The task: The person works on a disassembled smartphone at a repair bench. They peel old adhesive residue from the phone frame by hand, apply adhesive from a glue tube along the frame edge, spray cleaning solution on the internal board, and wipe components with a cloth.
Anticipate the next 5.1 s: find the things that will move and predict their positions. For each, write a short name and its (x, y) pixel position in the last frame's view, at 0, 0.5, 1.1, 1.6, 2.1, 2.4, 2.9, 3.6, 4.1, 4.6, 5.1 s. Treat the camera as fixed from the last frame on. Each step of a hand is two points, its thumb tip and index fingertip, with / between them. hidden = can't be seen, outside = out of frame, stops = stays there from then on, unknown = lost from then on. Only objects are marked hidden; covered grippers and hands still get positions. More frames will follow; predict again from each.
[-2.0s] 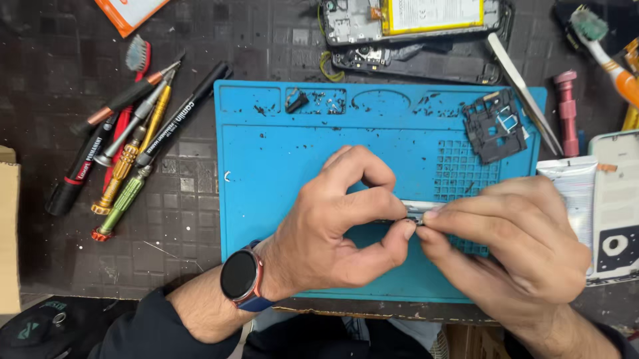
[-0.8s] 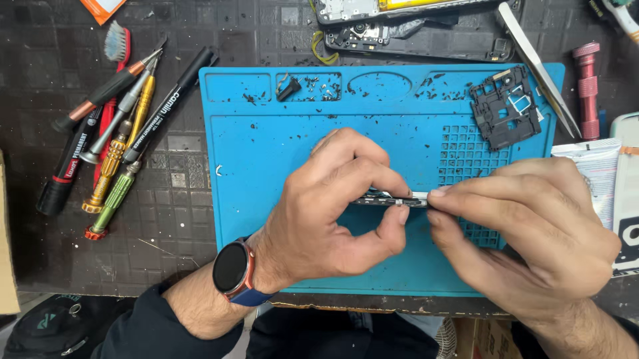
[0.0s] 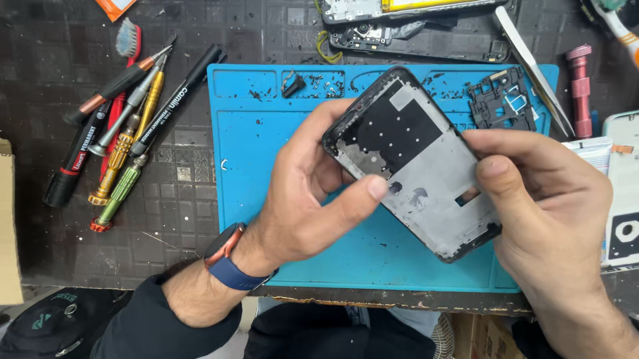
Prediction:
black and silver phone frame: (419, 165) (415, 169) (411, 168) (422, 185) (413, 199) (413, 200) (415, 197) (413, 200) (415, 197) (412, 201) (406, 199)
left hand: (377, 186)/(374, 121) (361, 178)/(369, 108) (366, 178)/(371, 107) (394, 199)/(400, 163) (394, 205)/(406, 186) (398, 210)/(403, 191) (401, 211)/(403, 192) (395, 216)/(400, 195) (398, 212)/(399, 196) (394, 216)/(403, 199) (398, 208)/(401, 190)
right hand: (484, 159)/(472, 138) (477, 157)/(457, 141) (468, 163)/(455, 145) (465, 190)/(465, 182) (429, 207)/(440, 190) (425, 215)/(433, 198) (426, 211)/(431, 200) (425, 214)/(427, 205) (423, 216)/(427, 205) (421, 215)/(429, 206) (425, 204)/(429, 191)

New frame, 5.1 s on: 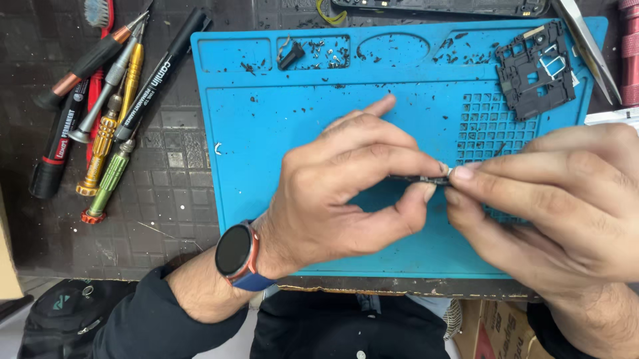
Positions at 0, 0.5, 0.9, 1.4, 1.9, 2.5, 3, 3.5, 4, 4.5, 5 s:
black and silver phone frame: (435, 179) (470, 152) (351, 63) (439, 126) (437, 138) (433, 143) (414, 130) (413, 147) (415, 147) (411, 142) (413, 114)
left hand: (427, 189)/(434, 168) (388, 143)/(393, 129) (217, 74)/(235, 57) (360, 114)/(369, 98) (364, 128)/(378, 111) (305, 90)/(384, 94) (403, 240)/(392, 69) (411, 218)/(390, 89) (412, 216)/(388, 89) (412, 215)/(385, 84) (401, 193)/(371, 52)
right hand: (454, 184)/(463, 169) (573, 169)/(604, 146) (618, 160)/(636, 142) (547, 147)/(577, 119) (553, 125)/(553, 79) (562, 125)/(538, 96) (534, 138)/(518, 87) (547, 130)/(498, 107) (550, 131)/(490, 139) (552, 126)/(487, 121) (587, 118)/(523, 98)

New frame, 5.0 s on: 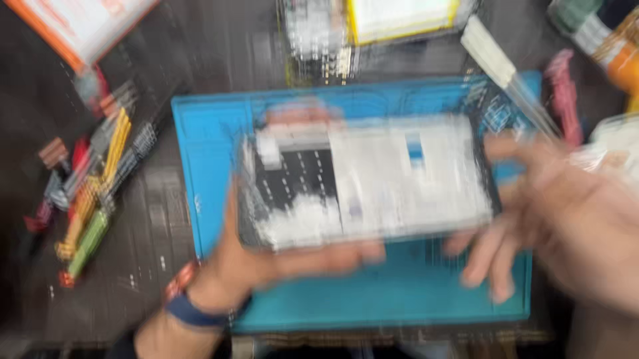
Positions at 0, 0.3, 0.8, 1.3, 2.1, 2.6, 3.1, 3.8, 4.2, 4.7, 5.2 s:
black and silver phone frame: (367, 182) (335, 170) (359, 190) (348, 192) (320, 177) (345, 199) (339, 195) (330, 204) (335, 230) (316, 231) (321, 218)
glue tube: (585, 166) (585, 166) (585, 166) (585, 166) (585, 166) (585, 166) (585, 166) (611, 239) (609, 353) (534, 330) (515, 317)
left hand: (361, 260)/(325, 126) (344, 235)/(297, 112) (375, 251)/(345, 136) (364, 255)/(338, 139) (337, 243)/(297, 122) (357, 272)/(327, 147) (350, 273)/(309, 147) (356, 274)/(317, 160) (348, 285)/(319, 178) (328, 279)/(261, 188) (320, 269)/(257, 188)
right hand: (530, 178)/(474, 156) outside/(596, 141) outside outside (475, 205)/(481, 191) (506, 200)/(527, 172) (548, 228)/(573, 207) (574, 275)/(638, 256) (561, 340)/(609, 328) (548, 352)/(542, 302) (526, 341)/(533, 300)

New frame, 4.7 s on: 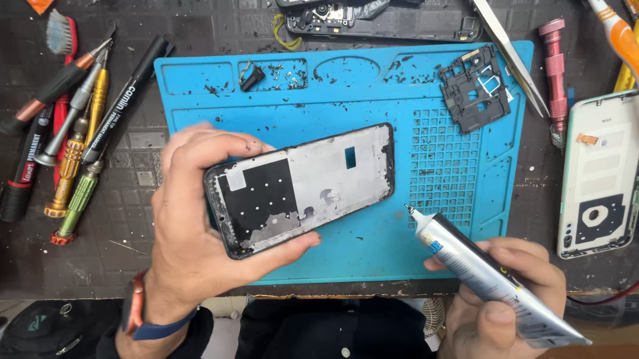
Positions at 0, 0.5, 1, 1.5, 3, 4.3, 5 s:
black and silver phone frame: (302, 189) (307, 179) (319, 176) (324, 174) (320, 176) stops
glue tube: (491, 279) (478, 270) (471, 276) (445, 284) (420, 287) (424, 281) (407, 281)
left hand: (312, 234)/(248, 147) (305, 226)/(245, 148) (299, 223)/(257, 150) (301, 229)/(261, 150) (300, 228)/(261, 152) stops
right hand: (502, 297)/(504, 258) (485, 289)/(497, 256) (473, 292)/(498, 262) (433, 296)/(475, 275) (418, 294)/(458, 285) (425, 294)/(458, 285) (407, 296)/(446, 284)

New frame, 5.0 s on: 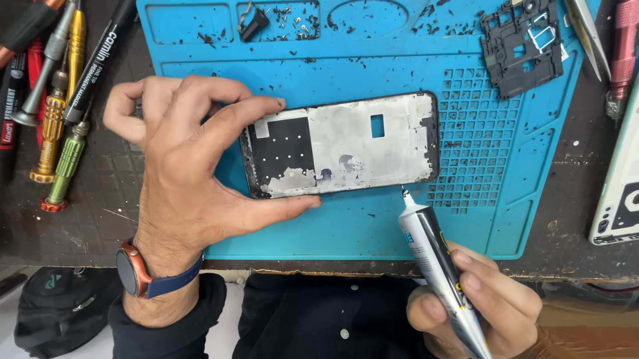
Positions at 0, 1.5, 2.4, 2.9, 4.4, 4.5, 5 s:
black and silver phone frame: (339, 145) (340, 146) (324, 117) (358, 124) (431, 212) (433, 208) (430, 217)
glue tube: (441, 274) (514, 285) (634, 199) outside stops
left hand: (314, 203)/(270, 115) (313, 203)/(271, 119) (294, 191)/(218, 116) (326, 217)/(230, 130) (379, 193)/(383, 165) (375, 187)/(380, 160) (368, 202)/(374, 178)
right hand: (439, 290)/(484, 276) (536, 312)/(561, 276) (537, 207)/(638, 191) (478, 297)/(511, 219) (459, 199)/(462, 179) (464, 196)/(468, 175) (500, 160)/(484, 140)

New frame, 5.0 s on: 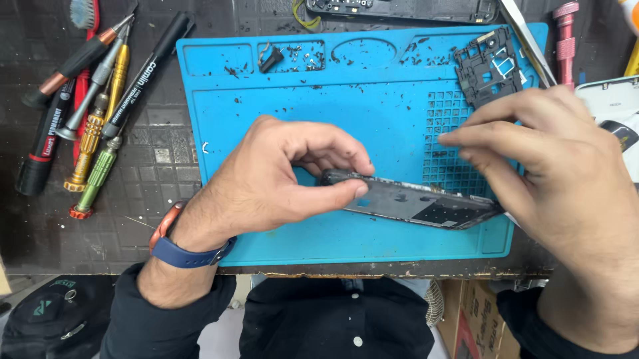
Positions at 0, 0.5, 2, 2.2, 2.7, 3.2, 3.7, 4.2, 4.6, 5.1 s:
black and silver phone frame: (411, 200) (412, 199) (377, 174) (379, 174) (384, 168) (384, 165) (382, 163) (382, 164) (376, 165) (358, 155)
left hand: (360, 189)/(365, 171) (355, 194)/(360, 173) (344, 153)/(341, 111) (344, 153)/(341, 115) (350, 148)/(345, 113) (352, 147)/(345, 113) (351, 145)/(346, 113) (351, 145)/(338, 109) (346, 156)/(339, 109) (348, 148)/(332, 109)
right hand: (469, 157)/(454, 139) (453, 161)/(453, 147) (473, 150)/(485, 139) (473, 146)/(482, 129) (468, 145)/(477, 129) (460, 153)/(470, 134) (444, 160)/(453, 142) (437, 158)/(446, 140) (388, 139)/(393, 127) (378, 152)/(377, 139)

